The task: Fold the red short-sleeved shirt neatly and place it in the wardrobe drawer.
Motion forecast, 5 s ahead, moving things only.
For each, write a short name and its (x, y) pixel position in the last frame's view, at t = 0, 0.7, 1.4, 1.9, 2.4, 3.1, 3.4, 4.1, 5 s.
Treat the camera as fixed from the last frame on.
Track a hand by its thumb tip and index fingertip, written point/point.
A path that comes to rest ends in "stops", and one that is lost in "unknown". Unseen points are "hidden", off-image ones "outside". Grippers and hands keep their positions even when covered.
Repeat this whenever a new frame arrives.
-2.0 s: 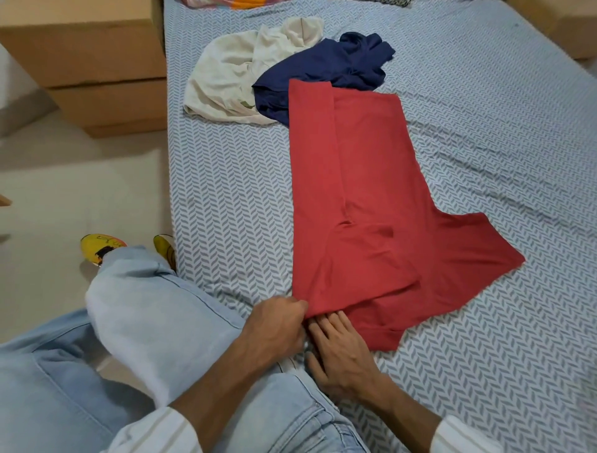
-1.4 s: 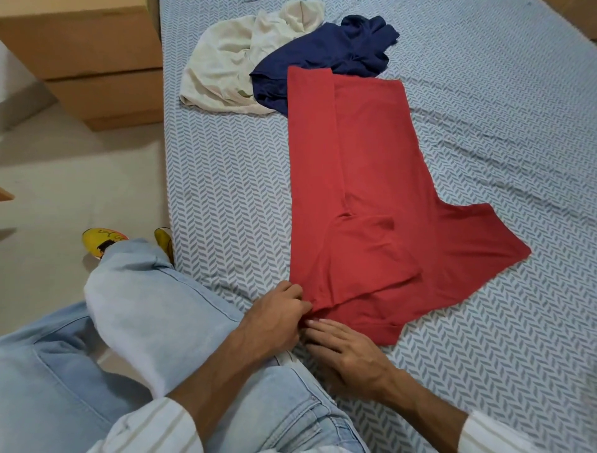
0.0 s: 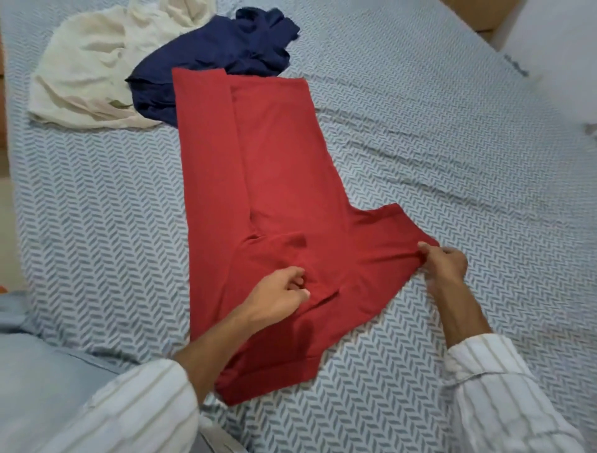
red short-sleeved polo shirt: (275, 232) (249, 222) (248, 223) (247, 223) (249, 218) (250, 221) (253, 226) (247, 218) (247, 215)
left hand: (304, 294)/(307, 273) (249, 209)/(261, 234) (223, 264)/(224, 242) (244, 238)/(236, 222) (271, 232)/(260, 234) (274, 220)/(267, 222) (272, 223)/(259, 228) (265, 223)/(246, 229) (264, 226)/(257, 222)
right hand: (412, 245)/(428, 251) (243, 280)/(243, 272) (342, 336)/(325, 288) (343, 336)/(323, 294) (345, 335)/(346, 312) (272, 132)/(274, 133) (287, 109)/(293, 112) (227, 72)/(234, 87) (243, 164)/(240, 151)

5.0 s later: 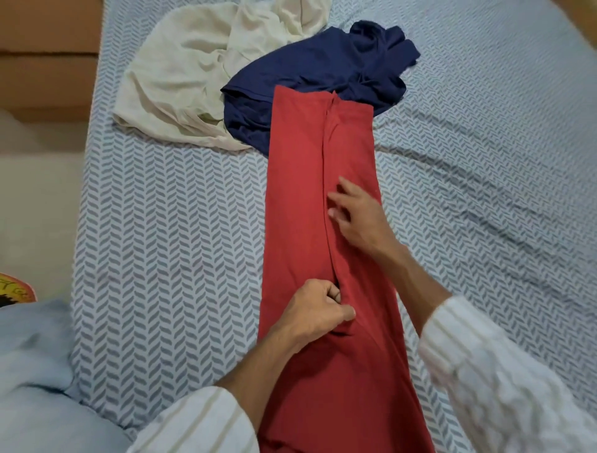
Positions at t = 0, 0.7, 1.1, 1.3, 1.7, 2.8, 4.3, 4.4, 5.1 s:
red short-sleeved polo shirt: (329, 285) (330, 298) (332, 310) (335, 308) (335, 310) (333, 315) (327, 277) (327, 275) (326, 246)
left hand: (354, 314)/(347, 306) (324, 386)/(305, 354) (298, 395)/(292, 375) (299, 399)/(283, 382) (290, 409)/(272, 391) (273, 443)/(261, 414) (290, 111)/(279, 117) (292, 105)/(283, 109) (288, 98)/(285, 96)
right hand: (332, 215)/(331, 197) (339, 250)/(330, 220) (371, 376)/(375, 329) (407, 400)/(413, 358) (424, 452)/(413, 380) outside/(428, 441) (354, 123)/(357, 124) (355, 118)/(356, 120) (369, 107)/(368, 106)

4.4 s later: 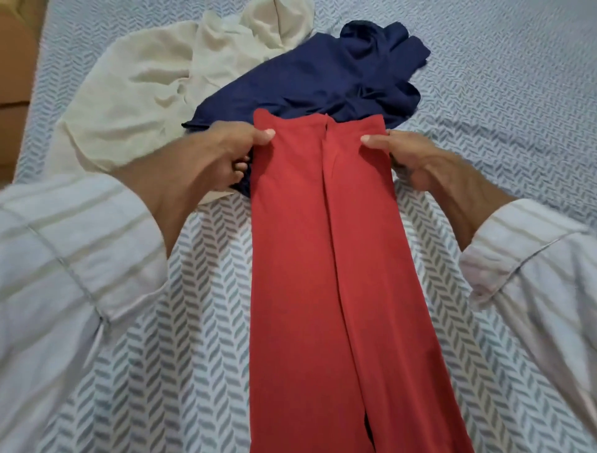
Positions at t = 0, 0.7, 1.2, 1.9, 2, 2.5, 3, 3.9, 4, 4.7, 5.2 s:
red short-sleeved polo shirt: (347, 364) (342, 331) (354, 402) (366, 450) outside (357, 414) (356, 401) outside outside outside outside
left hand: (276, 138)/(265, 144) (268, 132)/(263, 130) (278, 298)/(282, 290) (268, 314)/(286, 300) (277, 326)/(284, 323) (311, 287)/(305, 244) (303, 277)/(296, 241) (274, 354)/(258, 359) (272, 416)/(258, 420) outside outside
right hand: (361, 143)/(362, 146) (380, 129)/(378, 127) (429, 302)/(423, 291) (427, 323)/(427, 308) (428, 334)/(427, 319) (333, 276)/(327, 233) (355, 260)/(356, 225) (476, 329)/(493, 312) (511, 389)/(526, 376) outside outside

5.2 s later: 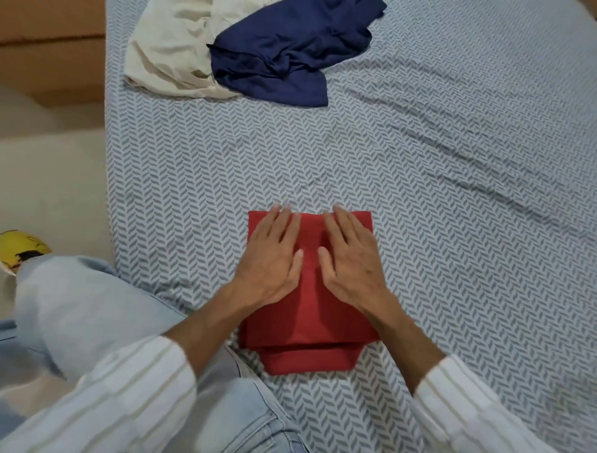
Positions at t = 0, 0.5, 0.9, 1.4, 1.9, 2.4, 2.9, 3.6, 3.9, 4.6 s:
red short-sleeved polo shirt: (311, 288) (311, 289) (308, 290) (314, 288) (217, 125) (220, 220) (220, 223) (220, 227) (221, 229) (226, 226)
left hand: (300, 251)/(293, 217) (305, 258)/(298, 225) (292, 263)/(279, 230) (280, 267)/(267, 261) (154, 151)/(153, 131) (174, 243)/(179, 244) (174, 265)/(162, 258) (175, 284)/(153, 287) (174, 287)/(158, 281) (158, 173)/(157, 163)
right hand: (322, 248)/(331, 213) (316, 251)/(325, 219) (328, 258)/(358, 224) (342, 266)/(343, 258) (272, 145)/(266, 108) (268, 237)/(256, 224) (291, 246)/(291, 237) (290, 247)/(293, 261) (284, 243)/(300, 244) (194, 175)/(211, 185)

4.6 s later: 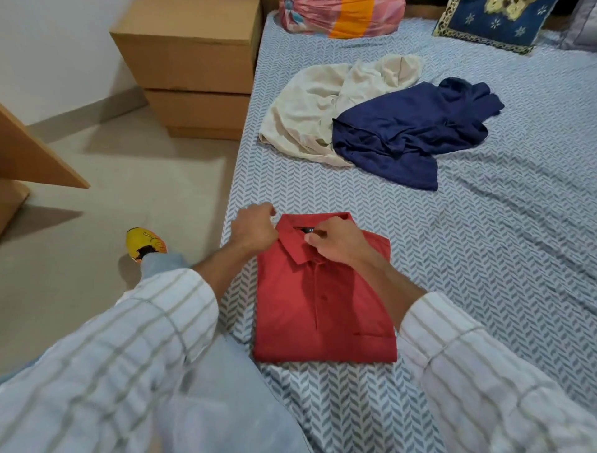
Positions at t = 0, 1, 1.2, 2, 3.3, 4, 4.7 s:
red short-sleeved polo shirt: (324, 291) (321, 292) (322, 291) (325, 293) outside outside hidden
left hand: (274, 226)/(274, 216) (264, 241)/(259, 246) (263, 241)/(257, 247) (285, 271)/(271, 272) outside outside unknown
right hand: (307, 236)/(320, 249) (273, 226)/(289, 226) (290, 251)/(294, 242) (358, 279)/(368, 279) (11, 324)/outside outside unknown

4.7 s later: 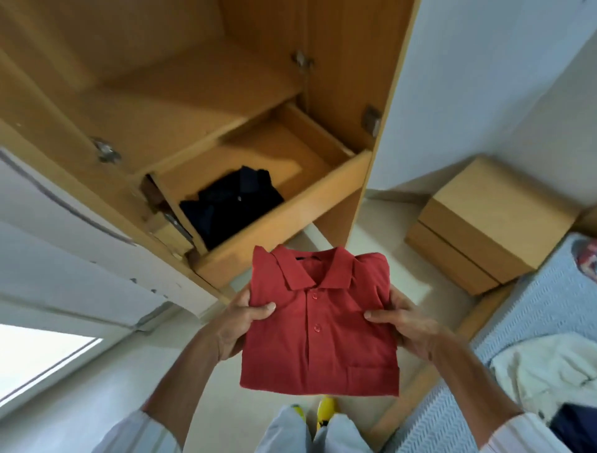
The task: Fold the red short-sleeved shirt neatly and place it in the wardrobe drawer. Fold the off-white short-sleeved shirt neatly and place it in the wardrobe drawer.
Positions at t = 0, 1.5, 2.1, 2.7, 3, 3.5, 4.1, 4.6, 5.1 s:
red short-sleeved polo shirt: (320, 323) (237, 205) (238, 208) (229, 209) (229, 209) hidden hidden hidden hidden
left hand: (280, 311)/(276, 287) (237, 232)/(188, 221) (219, 237)/(219, 238) (276, 200)/(278, 195) (345, 207)/(348, 207) (465, 383)/(471, 383) outside/(469, 451) outside/(471, 445) outside/(470, 448)
right hand: (360, 322)/(358, 287) (273, 206)/(269, 188) (282, 205)/(281, 196) (349, 196)/(347, 191) (433, 258)/(431, 255) outside outside outside outside

